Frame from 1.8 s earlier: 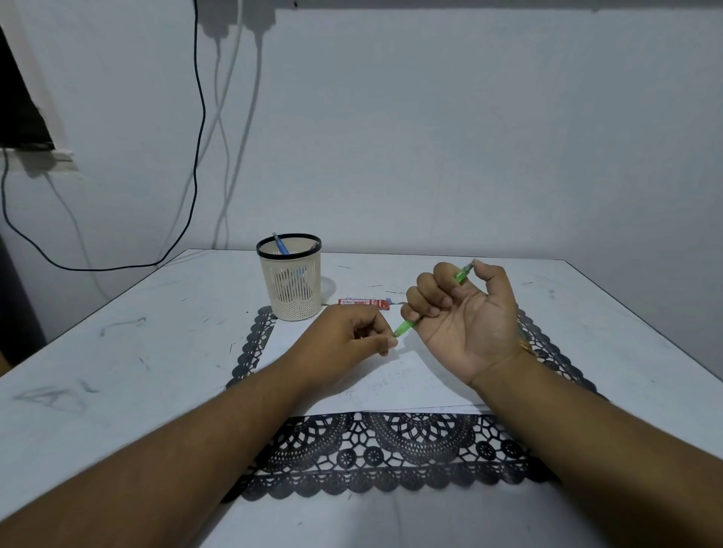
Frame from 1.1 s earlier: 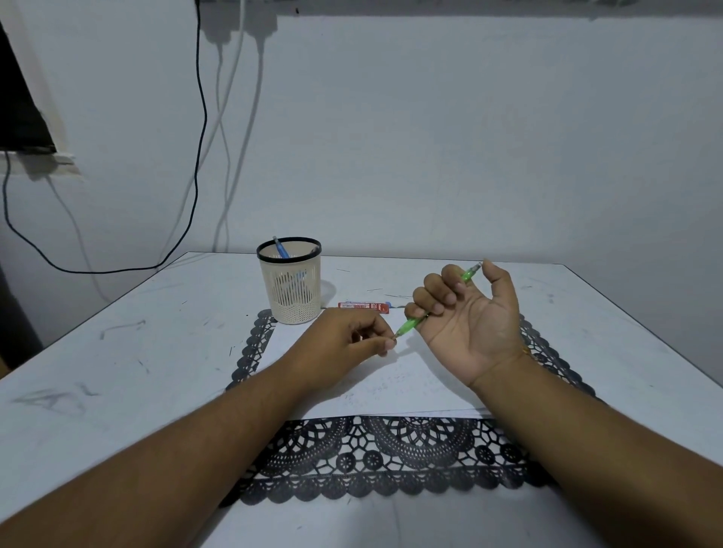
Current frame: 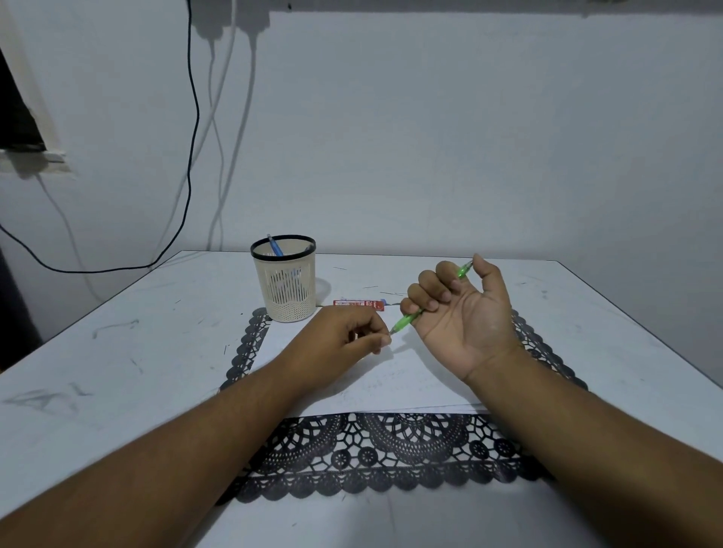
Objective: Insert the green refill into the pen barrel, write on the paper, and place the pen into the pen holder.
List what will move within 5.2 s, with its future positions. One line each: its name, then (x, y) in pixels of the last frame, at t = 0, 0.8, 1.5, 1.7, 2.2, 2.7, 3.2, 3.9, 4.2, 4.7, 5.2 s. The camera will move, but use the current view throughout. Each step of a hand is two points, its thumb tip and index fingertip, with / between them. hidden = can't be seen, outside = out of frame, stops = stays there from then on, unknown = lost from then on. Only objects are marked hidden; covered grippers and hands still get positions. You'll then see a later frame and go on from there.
green mechanical pencil: (433, 297) (444, 274) (447, 309) (447, 310) (450, 308) (451, 308) (453, 308) (455, 306) stops
left hand: (387, 339)/(385, 346) (376, 320)/(377, 326) (382, 366)/(381, 326) stops
right hand: (467, 255)/(459, 290) (423, 272)/(412, 290) (418, 339)/(420, 334) (418, 338)/(423, 337) (420, 336)/(428, 334) (420, 336)/(431, 335) (425, 334)/(437, 334) (429, 333)/(442, 333) (434, 329)/(446, 329) (431, 331)/(444, 331) (436, 328)/(448, 328)

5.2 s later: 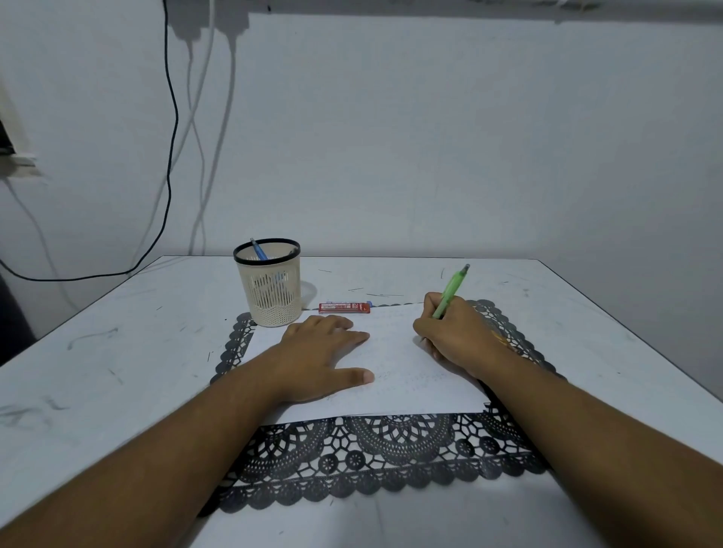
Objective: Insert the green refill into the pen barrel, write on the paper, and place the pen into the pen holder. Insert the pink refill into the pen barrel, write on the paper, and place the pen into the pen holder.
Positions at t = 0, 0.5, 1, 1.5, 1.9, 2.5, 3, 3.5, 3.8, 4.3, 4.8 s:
green mechanical pencil: (444, 303) (449, 299) (446, 301) (445, 301) (447, 299) (405, 258) (299, 185) (283, 252) stops
left hand: (370, 371)/(368, 330) (370, 372)/(368, 330) (371, 372)/(367, 331) (370, 372)/(368, 330) (371, 372)/(369, 329) (296, 278)/(273, 232) (292, 284)/(222, 236) (286, 289)/(226, 244) (286, 290)/(224, 246) (355, 333)/(331, 344) (352, 344)/(327, 351)
right hand: (422, 328)/(433, 328) (427, 328)/(438, 326) (427, 329)/(436, 324) (429, 328)/(436, 327) (429, 325)/(437, 324) (387, 265)/(381, 264) (309, 176)/(302, 182) (287, 224)/(280, 229) (284, 222)/(283, 209) (370, 332)/(379, 339) (418, 318)/(423, 324)

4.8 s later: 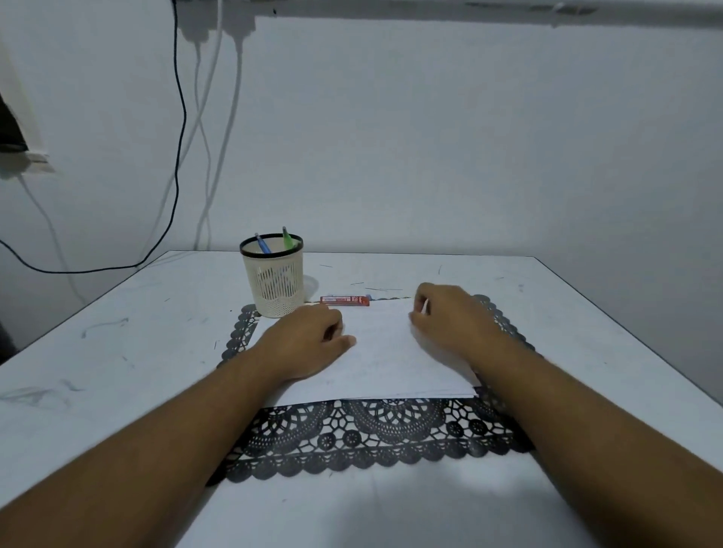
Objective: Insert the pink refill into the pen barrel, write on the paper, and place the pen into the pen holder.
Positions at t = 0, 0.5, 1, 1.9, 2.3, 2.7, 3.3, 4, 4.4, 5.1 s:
pink mechanical pencil: (455, 332) (449, 329) (378, 320) (341, 323) stops
small clear pencil cap: hidden hidden hidden (375, 319) (377, 321) (379, 320) (379, 332) hidden hidden (379, 335)
small grey pencil eraser plug: hidden hidden hidden hidden hidden hidden (373, 320) (376, 322) (376, 322) (386, 333)
left hand: (352, 335)/(328, 342) (353, 336)/(331, 342) (366, 328)/(361, 294) (342, 322)/(346, 324) stops
right hand: (415, 311)/(420, 316) (442, 323)/(463, 326) (375, 311)/(376, 324) (380, 321)/(378, 320) (377, 318)/(376, 325) (380, 318)/(379, 325) (383, 329)/(378, 329) (384, 319)/(380, 324) (381, 318)/(380, 326) (393, 327)/(394, 335)

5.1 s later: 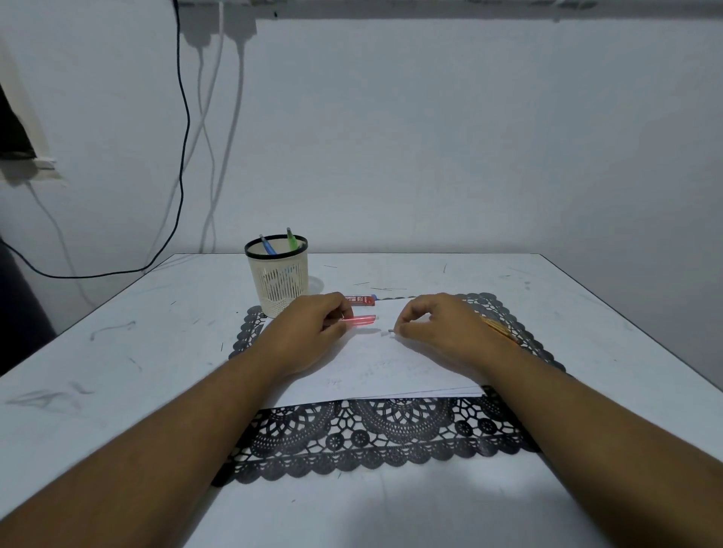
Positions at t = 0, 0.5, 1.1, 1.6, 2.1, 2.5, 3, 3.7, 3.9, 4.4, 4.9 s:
pink mechanical pencil: (345, 322) (345, 321) (366, 348) stops
red refill lead case: (357, 301) (357, 301) (357, 301) (342, 301) (348, 300) (344, 297) (354, 294) (345, 280) (345, 275) (353, 279) (352, 276)
left hand: (347, 321)/(350, 322) (342, 320)/(352, 317) (358, 349)/(364, 339) (350, 347)/(353, 346) (359, 348)/(357, 343) (354, 302)/(353, 280) (360, 311)/(361, 300) (353, 291)/(351, 275) (348, 286)/(348, 271) (358, 289)/(362, 273) (357, 285)/(359, 272)
right hand: (399, 325)/(400, 333) (388, 337)/(395, 341) (386, 293)/(384, 291) (368, 306)/(365, 308) (370, 302)/(375, 303) (368, 292)/(368, 292) (378, 275)/(371, 285) (364, 301)/(357, 300) (365, 298)/(357, 298) (369, 308)/(354, 300) (372, 299)/(358, 297)

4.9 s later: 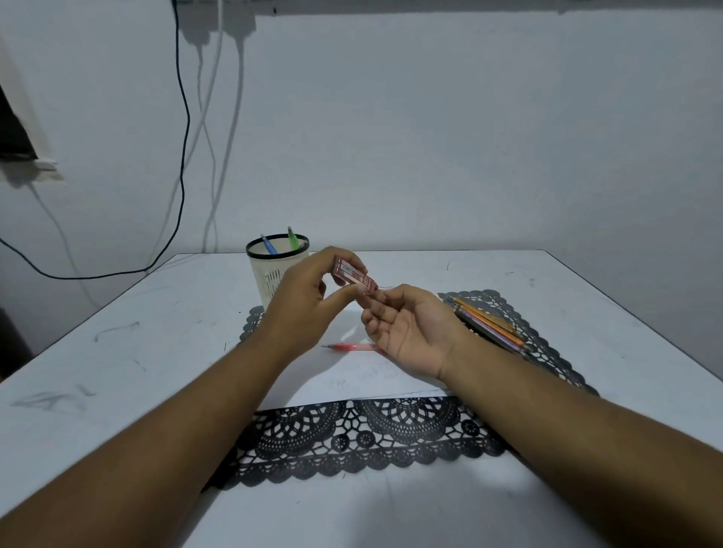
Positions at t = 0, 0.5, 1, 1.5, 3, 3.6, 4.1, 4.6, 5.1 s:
red refill lead case: (356, 277) (352, 297) (362, 302) (365, 299) (364, 301) (368, 301) (347, 290) stops
left hand: (361, 285)/(363, 271) (353, 306)/(345, 297) (360, 319)/(360, 301) (361, 319)/(360, 302) (362, 319)/(362, 302) (361, 321)/(364, 305) (352, 302)/(352, 286) (350, 298)/(354, 267) (350, 296)/(355, 266)
right hand: (376, 299)/(362, 297) (379, 296)/(377, 299) (387, 290)/(380, 286) (389, 290)/(379, 280) (388, 283)/(387, 282) (389, 275)/(394, 277) (417, 256)/(419, 257) (404, 286)/(403, 274) (408, 290)/(407, 278)

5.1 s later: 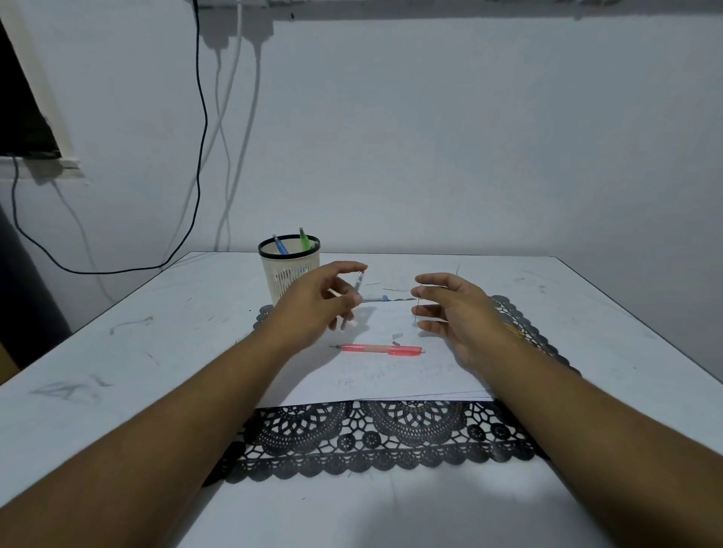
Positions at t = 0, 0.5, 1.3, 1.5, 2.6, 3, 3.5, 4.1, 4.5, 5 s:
pink mechanical pencil: (378, 349) (378, 349) (385, 352) (386, 338) (376, 300) stops
red refill lead case: (354, 294) (375, 293) (361, 297) (361, 297) hidden hidden hidden hidden hidden hidden
thin refill lead: (394, 290) (406, 290) (408, 291) (408, 289) (416, 270) (416, 271) (419, 268) stops
left hand: (358, 296)/(364, 268) (354, 288)/(366, 290) (385, 348)/(389, 341) (382, 335)/(384, 337) (372, 302)/(383, 305) stops
right hand: (415, 292)/(415, 281) (421, 293)/(424, 285) (434, 286)/(434, 280) (435, 283)/(437, 276) (431, 254)/(437, 251) (427, 256)/(432, 254) (422, 265)/(431, 256) (423, 262)/(435, 253) stops

